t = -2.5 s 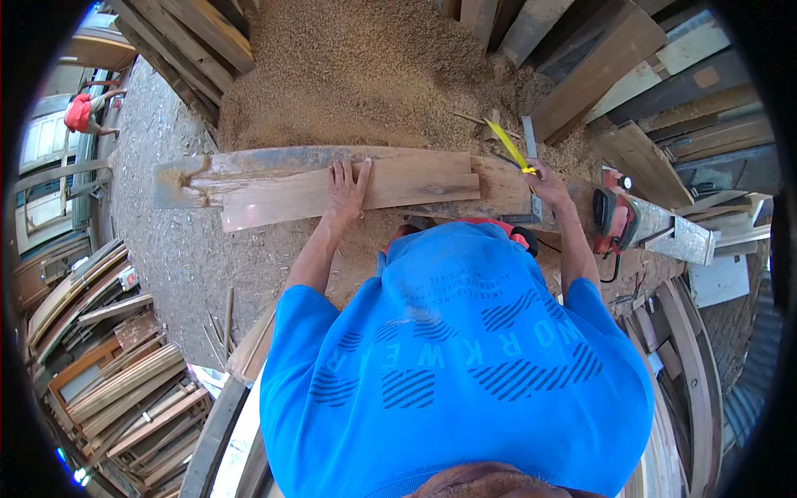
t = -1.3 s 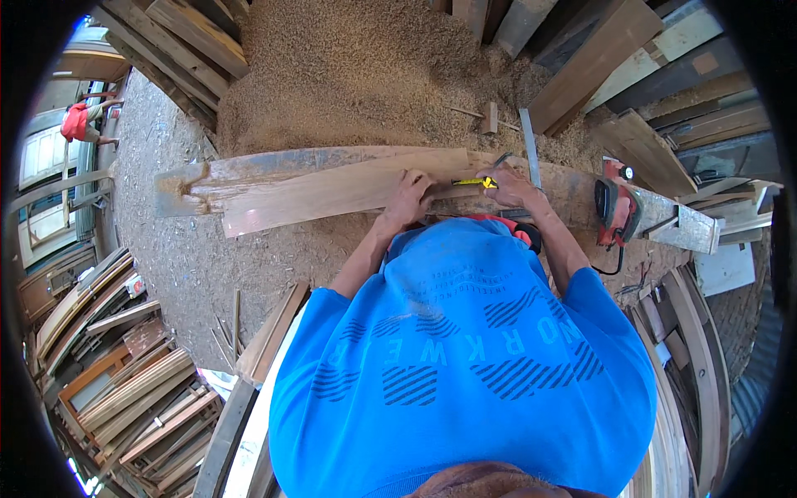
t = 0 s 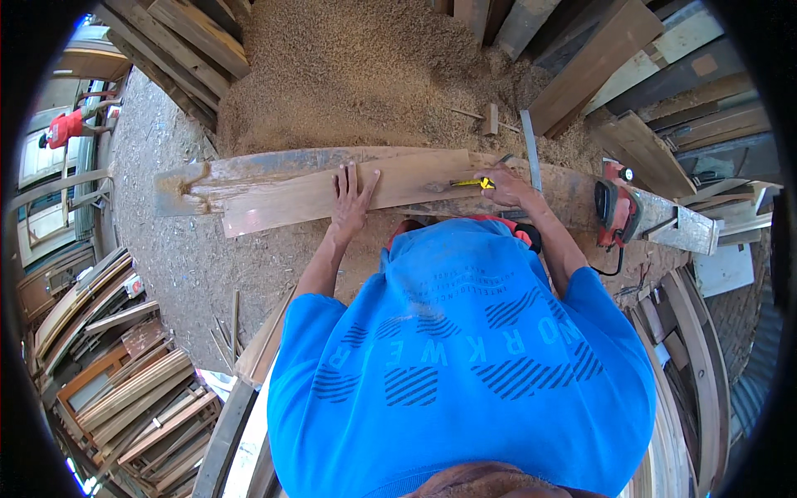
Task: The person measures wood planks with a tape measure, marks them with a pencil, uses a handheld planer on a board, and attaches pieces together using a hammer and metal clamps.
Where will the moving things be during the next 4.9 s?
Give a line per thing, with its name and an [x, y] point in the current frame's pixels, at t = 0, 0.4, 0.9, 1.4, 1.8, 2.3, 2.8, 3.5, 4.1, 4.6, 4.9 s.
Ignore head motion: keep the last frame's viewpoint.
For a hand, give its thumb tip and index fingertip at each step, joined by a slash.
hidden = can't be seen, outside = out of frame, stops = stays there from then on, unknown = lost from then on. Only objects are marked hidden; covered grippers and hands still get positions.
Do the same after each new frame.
light wooden plank with notched end: [351, 190] [355, 187] [347, 174] [340, 156] [342, 153] [341, 158] [350, 181] [357, 194] [336, 210] [328, 179] [333, 180]
yellow tape measure: [487, 183] [555, 183] [564, 194] [563, 199] stops
dark pencil: hidden hidden hidden hidden hidden [530, 186] [513, 179] [486, 170] hidden hidden hidden
left hand: [361, 206]/[377, 171] [361, 209]/[380, 163] [346, 195]/[367, 159] [353, 168]/[350, 147] [358, 165]/[352, 145] [357, 167]/[353, 146] [358, 189]/[370, 165] [288, 213]/[298, 213] [275, 208]/[284, 185] [320, 172]/[306, 179] [328, 173]/[308, 188]
right hand: [485, 195]/[477, 176] [546, 186]/[558, 172] [552, 189]/[582, 187] [549, 186]/[551, 183] [526, 203]/[522, 207] [524, 187]/[524, 192] [497, 167]/[495, 179] [472, 172]/[471, 175] [470, 218]/[470, 199] [460, 202]/[455, 180] [486, 192]/[484, 178]

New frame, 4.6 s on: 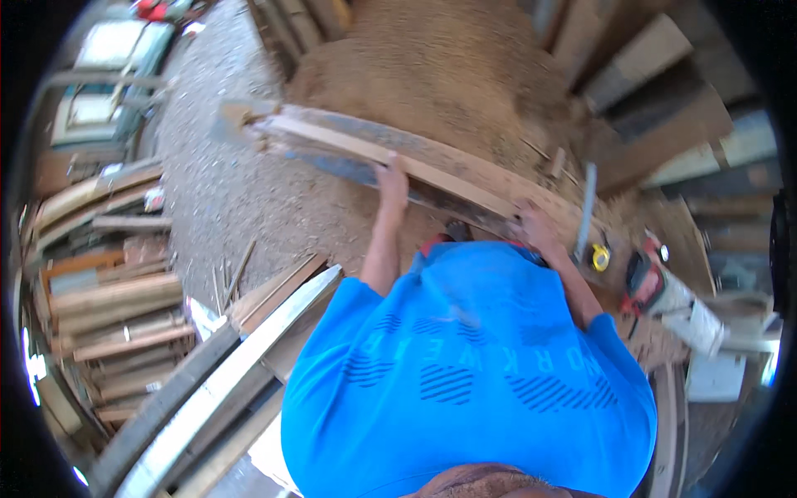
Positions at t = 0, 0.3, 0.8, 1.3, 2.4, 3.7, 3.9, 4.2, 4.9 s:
dark pencil: hidden hidden [572, 240] [579, 251] [562, 270] [565, 248] [566, 248] [578, 247] hidden
left hand: [393, 152]/[375, 155] [399, 157]/[373, 163] [395, 150]/[369, 150] [441, 194]/[440, 155] [469, 153]/[456, 140] [459, 210]/[466, 177] stops
right hand: [512, 227]/[514, 205] [536, 226]/[538, 214] [571, 245]/[571, 239] [577, 257]/[579, 249] [558, 270]/[561, 267] [563, 252]/[564, 250] [563, 253]/[564, 249] [573, 251]/[578, 245] [593, 252]/[619, 252]

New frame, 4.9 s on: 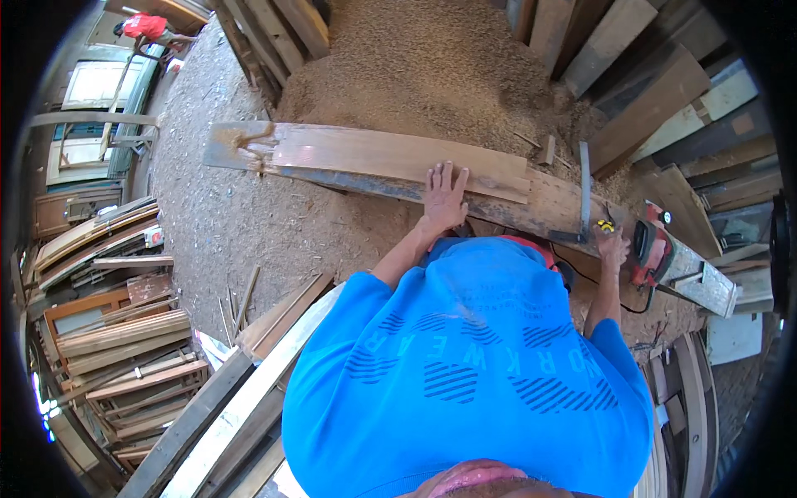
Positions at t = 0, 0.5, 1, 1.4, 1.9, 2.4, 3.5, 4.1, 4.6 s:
light wooden plank with notched end: [406, 157] [406, 157] [406, 157] [406, 157] [406, 157] [402, 163] [400, 171] [418, 170] [425, 175]
yellow tape measure: [605, 227] [601, 227] [549, 182] [466, 167] [491, 178] [521, 170] [542, 199] [477, 168] [421, 171]
dark pencil: hidden hidden hidden hidden [502, 183] [529, 175] [542, 184] [490, 169] hidden
left hand: [464, 205]/[466, 168] [467, 204]/[471, 167] [471, 199]/[471, 172] [462, 172]/[462, 178] [420, 144]/[419, 146] [426, 164]/[411, 161] [414, 202]/[393, 157] [422, 187]/[420, 158] [346, 168]/[351, 173]
right hand: [596, 229]/[622, 224] [589, 229]/[613, 221] [555, 174]/[540, 183] [463, 175]/[471, 170] [490, 198]/[495, 178] [515, 181]/[522, 167] [534, 190]/[532, 187] [477, 180]/[483, 163] [429, 184]/[430, 166]

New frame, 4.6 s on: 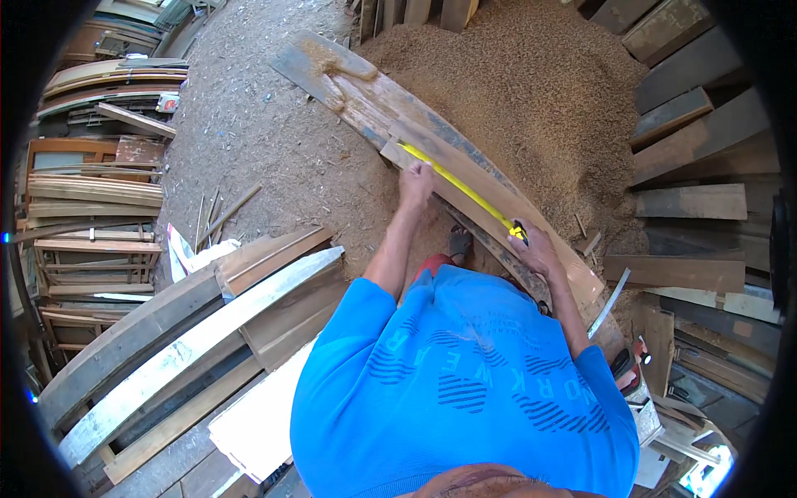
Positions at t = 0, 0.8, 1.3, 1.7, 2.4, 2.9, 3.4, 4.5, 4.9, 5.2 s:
light wooden plank with notched end: [506, 224] [490, 208] [488, 208] [488, 208] [488, 208] [488, 208] [493, 213] [498, 218] [504, 225] [507, 227]
yellow tape measure: [518, 232] [517, 219] [517, 219] [517, 218] [516, 218] [516, 217] [537, 237] [533, 236] [519, 234] [543, 258]
left hand: [434, 165]/[436, 173] [404, 147]/[397, 131] [400, 144]/[397, 138] [413, 149]/[408, 145] [419, 148]/[413, 145] [418, 147]/[412, 145] [417, 148]/[411, 145] [477, 218]/[480, 192] [473, 212]/[477, 188] [471, 208]/[476, 186]
right hand: [509, 239]/[515, 220] [509, 223]/[517, 210] [508, 223]/[517, 209] [508, 223]/[516, 210] [507, 222]/[516, 209] [507, 223]/[516, 209] [529, 241]/[535, 228] [524, 241]/[531, 230] [513, 241]/[526, 226] [535, 266]/[552, 250]

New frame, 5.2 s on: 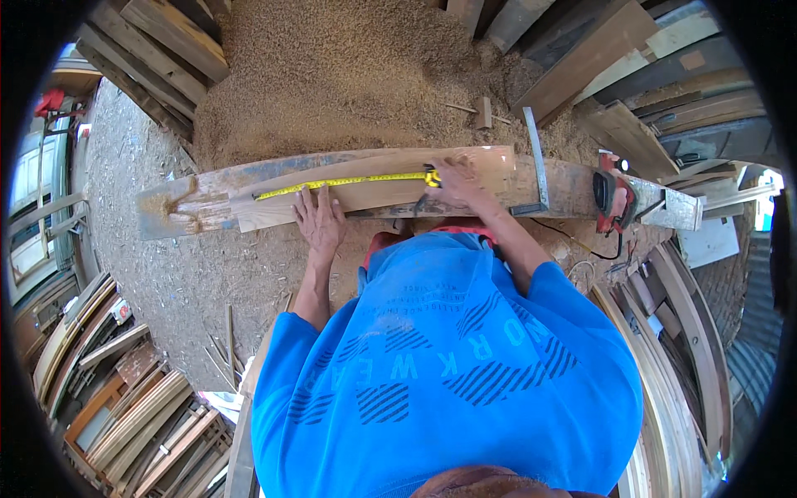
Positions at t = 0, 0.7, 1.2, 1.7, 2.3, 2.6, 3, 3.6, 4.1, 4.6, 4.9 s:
yellow tape measure: [432, 177] [517, 168] stops
right hand: [430, 190]/[435, 161] [511, 177]/[516, 155] [510, 168]/[518, 158] stops

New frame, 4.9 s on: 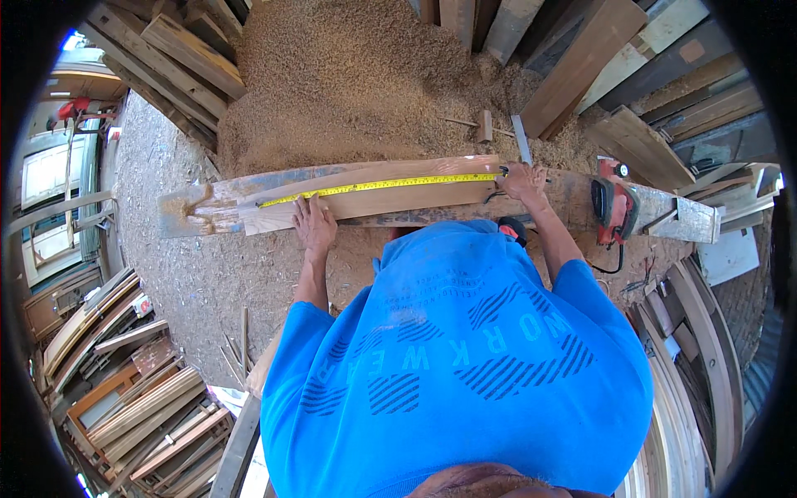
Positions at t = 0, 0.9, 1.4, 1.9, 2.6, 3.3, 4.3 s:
light wooden plank with notched end: [371, 190] [371, 190] [371, 190] [371, 190] [371, 190] [340, 207] [327, 193]
yellow tape measure: [503, 173] [505, 172] [507, 176] [541, 177] [546, 189] [551, 201] [551, 201]
dark pencil: hidden hidden hidden [543, 170] [516, 187] [486, 206] [448, 204]
right hand: [497, 181]/[507, 171] [499, 177]/[513, 168] [504, 178]/[512, 171] [533, 174]/[540, 178] [532, 174]/[541, 169] [473, 210]/[484, 203] [438, 213]/[452, 205]

